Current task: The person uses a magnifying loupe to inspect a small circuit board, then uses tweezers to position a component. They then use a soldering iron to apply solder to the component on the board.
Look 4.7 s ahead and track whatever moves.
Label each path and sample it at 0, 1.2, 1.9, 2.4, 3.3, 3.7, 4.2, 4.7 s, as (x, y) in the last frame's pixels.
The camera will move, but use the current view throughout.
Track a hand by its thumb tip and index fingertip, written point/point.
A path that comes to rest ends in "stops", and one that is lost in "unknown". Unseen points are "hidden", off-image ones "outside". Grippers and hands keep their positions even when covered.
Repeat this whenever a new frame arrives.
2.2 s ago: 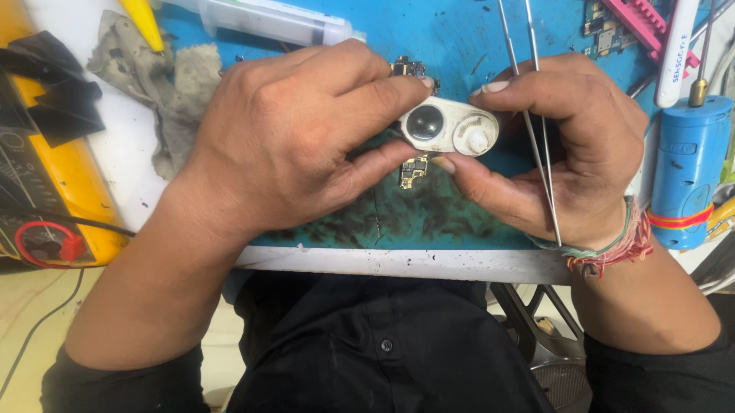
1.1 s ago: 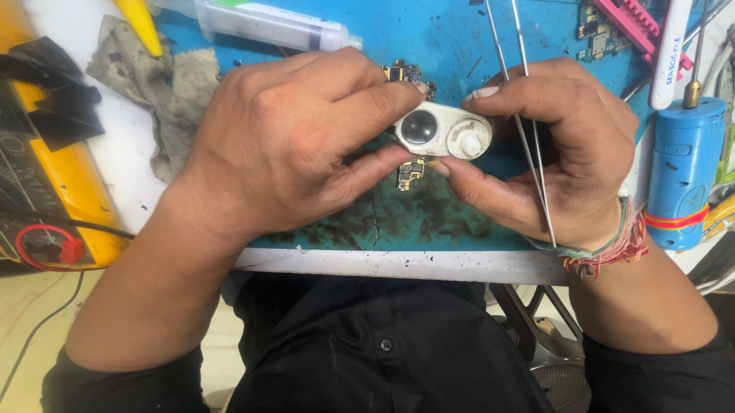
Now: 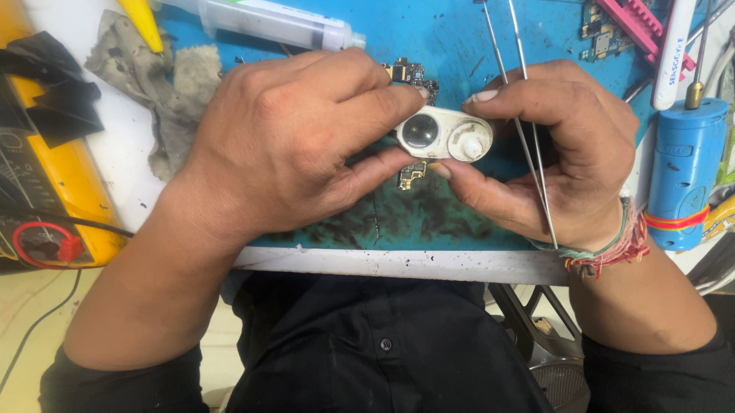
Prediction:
white magnifying loupe: (444, 133) (445, 131) (443, 128) (442, 128) (442, 127) (443, 126) (443, 126) (502, 68)
metal tweezers: (526, 120) (531, 117) (532, 114) (531, 114) (532, 112) (533, 112) (533, 112) (608, 105)
left hand: (414, 155)/(418, 89) (410, 151)/(416, 87) (411, 151)/(412, 82) (409, 152)/(410, 84) (409, 149)/(410, 81) (407, 148)/(411, 81) (412, 146)/(410, 78) (410, 146)/(405, 61)
right hand: (441, 160)/(491, 99) (443, 158)/(491, 93) (443, 158)/(495, 91) (442, 159)/(493, 91) (443, 158)/(495, 90) (443, 158)/(497, 87) (444, 157)/(497, 89) (494, 128)/(564, 66)

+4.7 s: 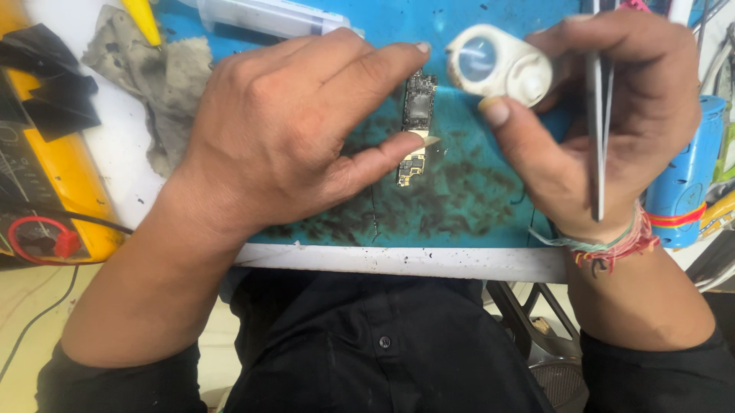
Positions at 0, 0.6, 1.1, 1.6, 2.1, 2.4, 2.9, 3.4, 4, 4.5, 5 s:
white magnifying loupe: (498, 67) (526, 34) (526, 31) (527, 20) (528, 5) outside outside stops
metal tweezers: (598, 103) (626, 88) (626, 85) (656, 95) (648, 113) (655, 105) (639, 107) (621, 136) (608, 142) (645, 119) outside
clear plastic syringe: (270, 14) (270, 14) (270, 14) (270, 14) (270, 14) outside (339, 68) (394, 71) (396, 75) (391, 75) hidden
left hand: (409, 143)/(405, 59) (408, 181)/(395, 52) (407, 182)/(395, 52) (420, 170)/(386, 94) (291, 123)/(282, 81) (283, 15)/outside (370, 126)/(360, 82) (391, 112)/(383, 73) (405, 108)/(390, 80) (398, 113)/(386, 79) (355, 24)/outside
right hand: (490, 127)/(556, 67) (531, 86)/(598, 25) (538, 83)/(604, 14) (572, 49)/(614, 16) (625, 34)/(601, 14) (635, 33)/outside (562, 91)/(578, 30) (546, 137)/(567, 84) (528, 135)/(551, 98) (572, 101)/(594, 64) (642, 26)/(610, 33)

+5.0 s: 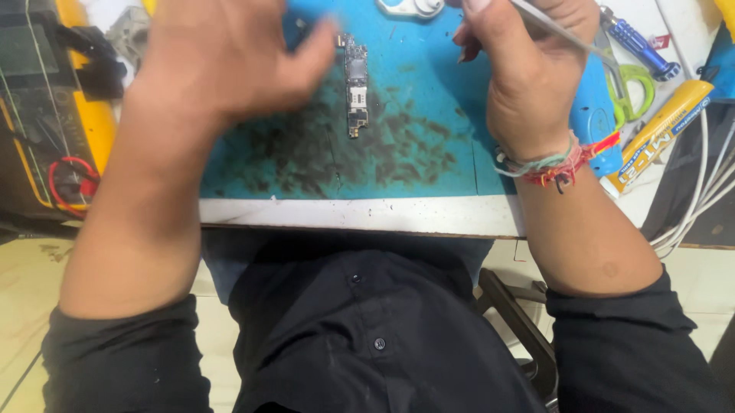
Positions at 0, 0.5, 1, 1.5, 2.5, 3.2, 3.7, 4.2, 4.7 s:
metal tweezers: (554, 28) (484, 49) (485, 74) (487, 84) (480, 74) (466, 74) (463, 76) (460, 71) (486, 50)
small narrow circuit board: (356, 87) (356, 70) (357, 68) (355, 73) (356, 71) (356, 72) (355, 72) (353, 71) (352, 65)
left hand: (309, 35)/(289, 9) (362, 133)/(336, 24) (363, 139)/(331, 32) (358, 144)/(329, 32) (355, 148)/(336, 27) (356, 152)/(338, 26) (356, 150)/(336, 25) (355, 151)/(337, 25) (361, 138)/(334, 14)
right hand: outside/(469, 9) (437, 46)/(446, 33) (433, 71)/(445, 60) (431, 80)/(444, 70) (432, 70)/(443, 58) (420, 72)/(429, 62) (420, 74)/(429, 60) (417, 71)/(423, 60) (445, 43)/(458, 29)

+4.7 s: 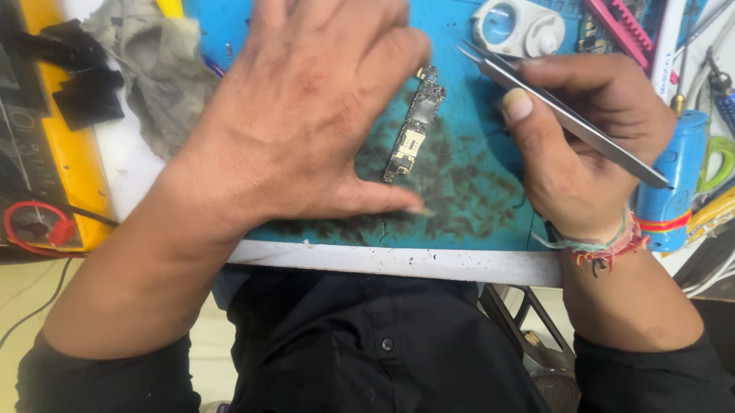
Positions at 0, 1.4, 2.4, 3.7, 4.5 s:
metal tweezers: (567, 116) (553, 149) (543, 144) stops
small narrow circuit board: (415, 124) (421, 97) stops
left hand: (407, 197)/(403, 60) (397, 130)/(400, 94) (395, 128)/(385, 102) stops
right hand: (520, 96)/(536, 80) (478, 130)/(492, 116) (475, 126)/(488, 109) stops

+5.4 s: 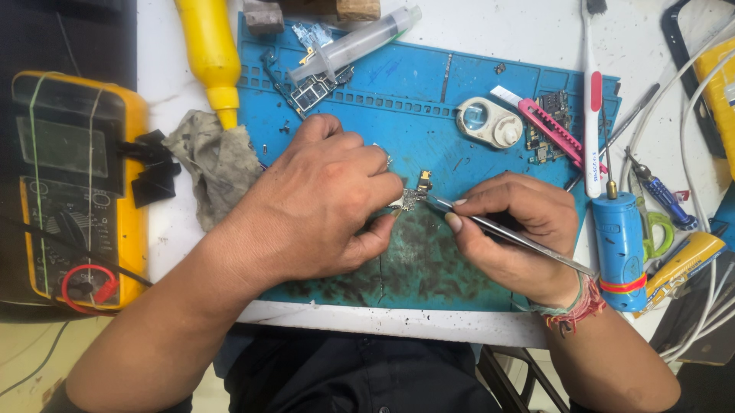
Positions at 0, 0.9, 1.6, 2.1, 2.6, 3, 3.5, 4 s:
metal tweezers: (508, 234) (507, 207) (507, 215) (510, 222) (499, 233) (505, 231) (496, 233) (493, 234)
small narrow circuit board: (405, 198) (424, 206) (397, 180) (394, 172) (391, 173) stops
blue L-shaped circuit board: hidden hidden (408, 135) (413, 124) (425, 84) stops
left hand: (388, 221)/(377, 205) (382, 214)/(406, 206) (391, 227)/(392, 120) (370, 153)/(361, 135) (375, 199)/(391, 143) (385, 224)/(394, 138) (382, 226)/(397, 146) (385, 227)/(396, 147)
right hand: (455, 220)/(462, 209) (468, 193)/(469, 169) (470, 199)/(476, 178) (469, 205)/(475, 188) (469, 220)/(462, 197) (455, 223)/(453, 197) (446, 225)/(446, 205) (443, 227)/(443, 209)

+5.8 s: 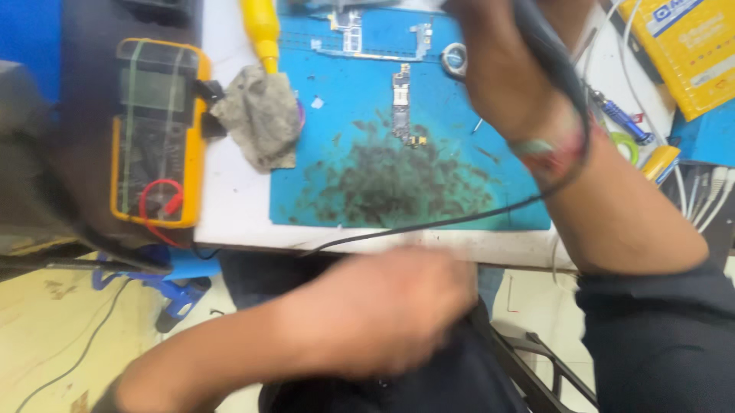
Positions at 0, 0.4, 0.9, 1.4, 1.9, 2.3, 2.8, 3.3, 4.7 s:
small narrow circuit board: (402, 106) (402, 106) (414, 89) stops
grey soldering iron: (540, 40) (543, 119) (525, 140) stops
left hand: (419, 335)/(434, 307) (408, 71)/(410, 53) (408, 101)/(403, 77) stops
right hand: (492, 5)/outside (512, 108)/(515, 100) (491, 141)/(499, 132) stops

